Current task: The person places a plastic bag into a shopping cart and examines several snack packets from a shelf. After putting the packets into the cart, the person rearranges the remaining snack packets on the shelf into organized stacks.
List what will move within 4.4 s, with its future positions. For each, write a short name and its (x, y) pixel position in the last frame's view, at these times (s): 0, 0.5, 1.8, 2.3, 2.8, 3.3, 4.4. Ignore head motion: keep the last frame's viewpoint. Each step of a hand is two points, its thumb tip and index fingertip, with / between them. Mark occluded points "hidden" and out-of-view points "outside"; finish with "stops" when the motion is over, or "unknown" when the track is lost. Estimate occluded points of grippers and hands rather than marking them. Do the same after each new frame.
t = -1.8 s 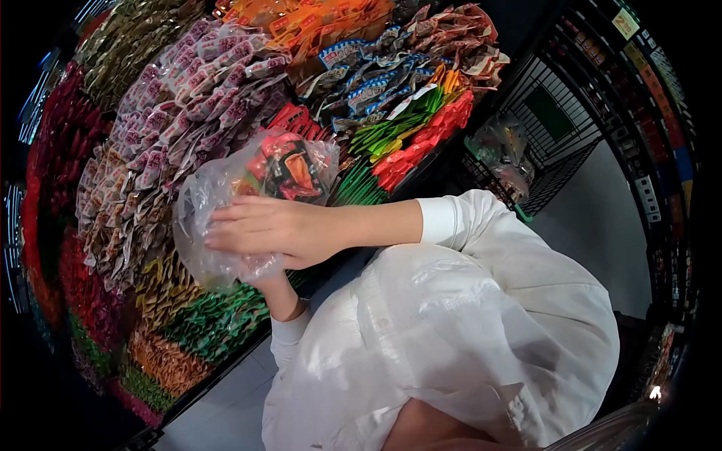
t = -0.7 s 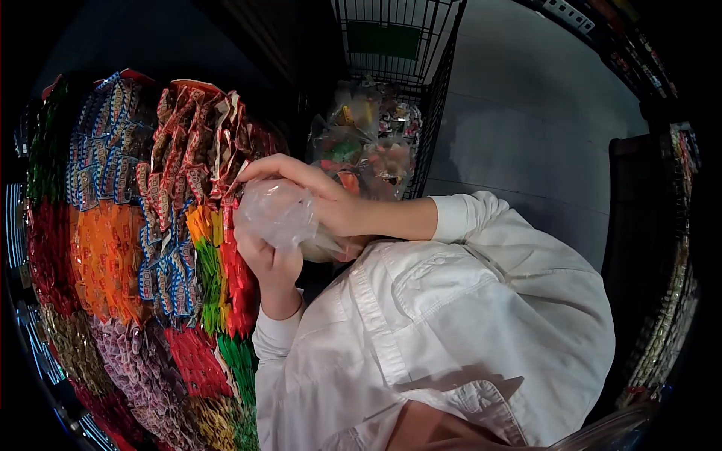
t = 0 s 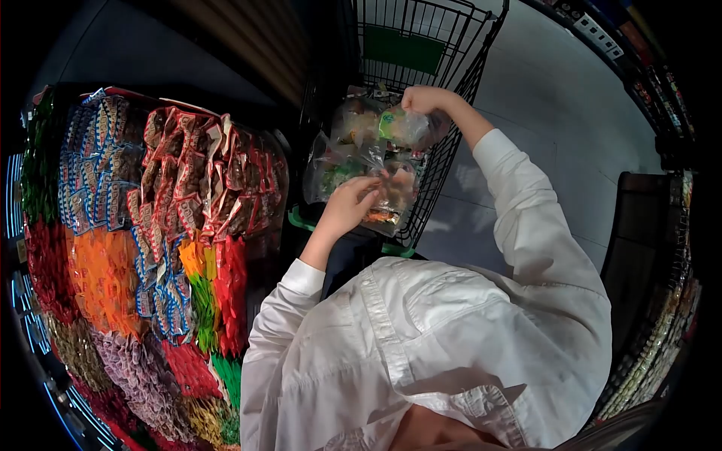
clear plastic bag of snacks: (408, 127) (409, 127) (356, 139) (356, 139) (356, 139) (356, 139) hidden
bunch of blue striped snack packets: hidden hidden hidden hidden hidden (102, 208) (104, 169)
left hand: (376, 194)/(377, 179) (346, 213)/(346, 202) (214, 336)/(190, 332) (216, 333)/(192, 329) (197, 342)/(186, 338) (141, 301)/(133, 295) (102, 213)/(96, 204)
right hand: (415, 113)/(417, 112) (421, 162)/(421, 160) (195, 315)/(174, 310) (192, 310)/(172, 307) (149, 259)/(140, 257) (101, 179)/(90, 173) (108, 128)/(101, 132)

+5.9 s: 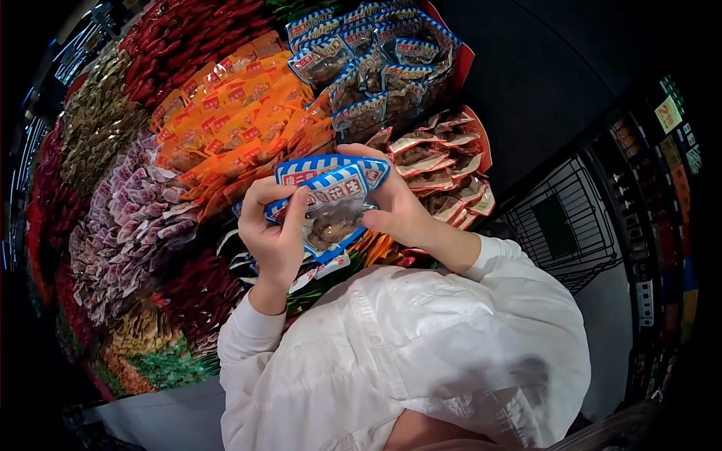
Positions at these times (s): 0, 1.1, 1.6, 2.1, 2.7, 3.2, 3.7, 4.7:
bunch of blue striped snack packets: (329, 205) (337, 207) (344, 232) (355, 263) (320, 259) (372, 311) (462, 312) hidden
left hand: (302, 190)/(290, 193) (322, 220)/(326, 189) (327, 232)/(322, 200) (331, 255)/(344, 235) (288, 264)/(307, 244) (356, 307)/(367, 292) (468, 315)/(471, 305) (505, 291)/(506, 290)
right hand: (357, 215)/(342, 145) outside (374, 196)/(366, 188) (415, 47)/(411, 38) (481, 42)/(470, 33) (431, 289)/(421, 287) (484, 302)/(481, 296) (529, 286)/(528, 281)

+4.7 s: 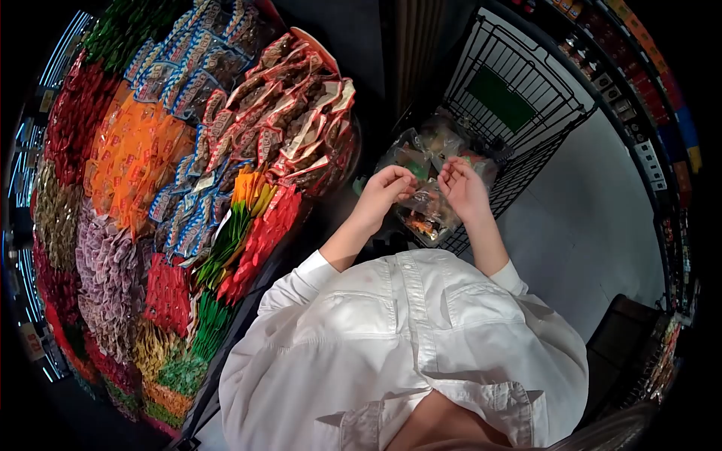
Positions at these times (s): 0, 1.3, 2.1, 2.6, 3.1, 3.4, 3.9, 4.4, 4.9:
bunch of red striped snack packets: hidden (212, 112) (215, 111) (234, 175) (248, 185) (257, 183) (262, 186) (274, 159) (273, 195)
left hand: (409, 178)/(412, 177) (254, 185)/(252, 174) (265, 175)/(265, 166) (249, 190)/(195, 185) (248, 193)/(245, 170) (257, 193)/(253, 173) (264, 187)/(260, 172) (281, 169)/(278, 149) (275, 202)/(269, 187)
right hand: (456, 164)/(452, 159) (253, 87)/(240, 78) (214, 100)/(212, 94) (231, 155)/(228, 155) (232, 86)/(236, 87) (252, 71)/(250, 70) (279, 46)/(276, 43) (260, 132)/(256, 139) (289, 63)/(281, 59)

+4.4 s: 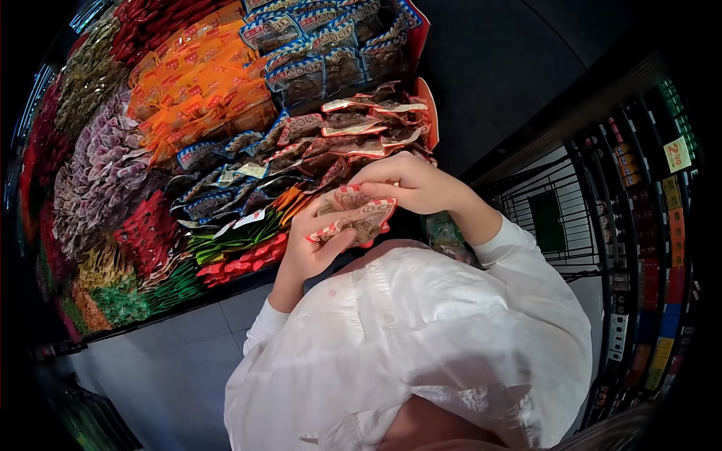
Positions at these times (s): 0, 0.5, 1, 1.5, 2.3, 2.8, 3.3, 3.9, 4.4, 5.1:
bunch of red striped snack packets: (353, 218) (324, 234) (319, 225) (329, 230) (328, 234) (360, 237) (320, 236) (271, 249) (272, 246) (272, 229)
left hand: (354, 232)/(362, 211) (322, 245)/(324, 228) (319, 244)/(319, 227) (327, 248)/(327, 230) (330, 249)/(333, 232) (347, 261)/(359, 248) (294, 264)/(307, 243) (247, 279)/(266, 264) (248, 272)/(265, 255) (243, 250)/(255, 221)
right hand: (364, 194)/(352, 192) (404, 116)/(400, 106) (404, 90)/(401, 84) (405, 117)/(407, 113) (441, 104)/(440, 97) (354, 204)/(345, 198) (294, 126)/(298, 121) (322, 112)/(310, 110) (395, 104)/(388, 95) (379, 161)/(375, 145)

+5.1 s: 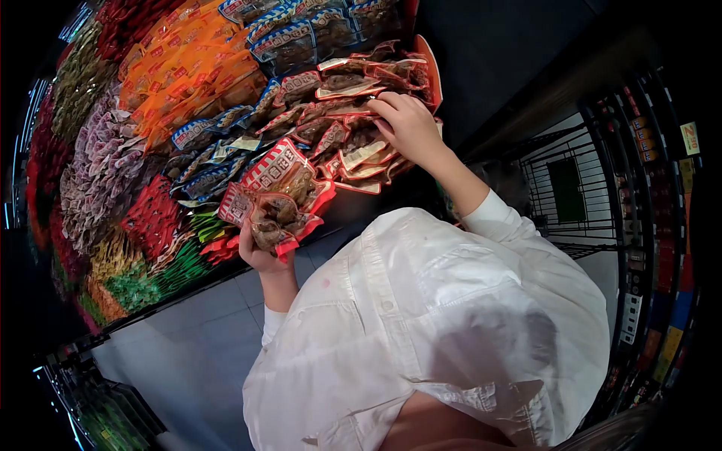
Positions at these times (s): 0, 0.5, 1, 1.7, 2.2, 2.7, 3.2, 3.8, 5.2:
wire shopping cart with green trim: (553, 197) (553, 197) (553, 197) (553, 197) (553, 197) (553, 197) (553, 197) (580, 247) (404, 428)
bunch of red striped snack packets: (276, 201) (282, 203) (326, 169) (406, 206) (470, 238) (503, 241) (283, 420) stops
left hand: (238, 225)/(250, 194) (237, 231)/(248, 206) (260, 192)/(277, 168) (411, 208)/(430, 196) (504, 243)/(507, 239) (533, 229)/(531, 223) (550, 156)/(537, 154) (445, 249)/(450, 235) (390, 304)/(389, 293)
right hand: (378, 122)/(371, 105) (391, 93)/(390, 90) (299, 138)/(297, 132) (466, 245)/(477, 199) (521, 265)/(509, 252) (536, 255)/(530, 244) (573, 214)/(568, 210) (440, 268)/(453, 242) (389, 326)/(395, 299)

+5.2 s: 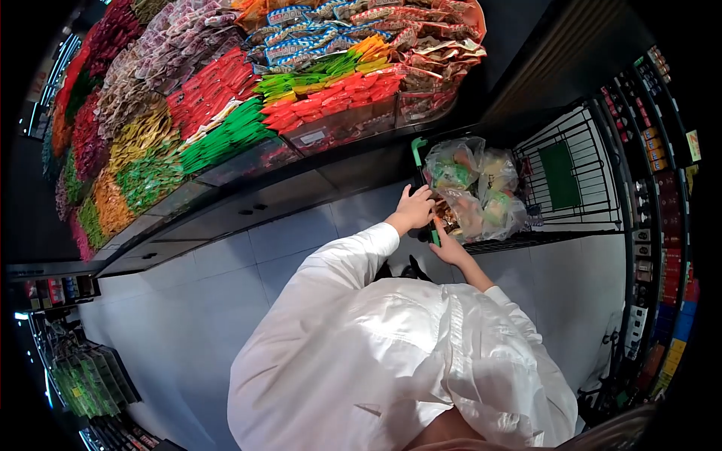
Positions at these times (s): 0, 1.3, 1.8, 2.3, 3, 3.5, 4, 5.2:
wire shopping cart with green trim: (525, 189) (418, 226) (363, 247) (314, 278) (294, 305) (274, 312) (255, 296) (233, 208)
left hand: (432, 216)/(431, 206) (295, 273)/(300, 262) (245, 282)/(242, 270) (334, 310)/(339, 298) (390, 335)/(382, 306) (342, 346)/(331, 322) (318, 295)/(315, 279) (316, 114)/(314, 96)
right hand: (429, 244)/(436, 214) (385, 283)/(383, 268) (383, 300)/(390, 286) (418, 294)/(423, 274) (397, 295)/(387, 277) (366, 304)/(337, 301) (414, 225)/(405, 211) (358, 82)/(348, 73)

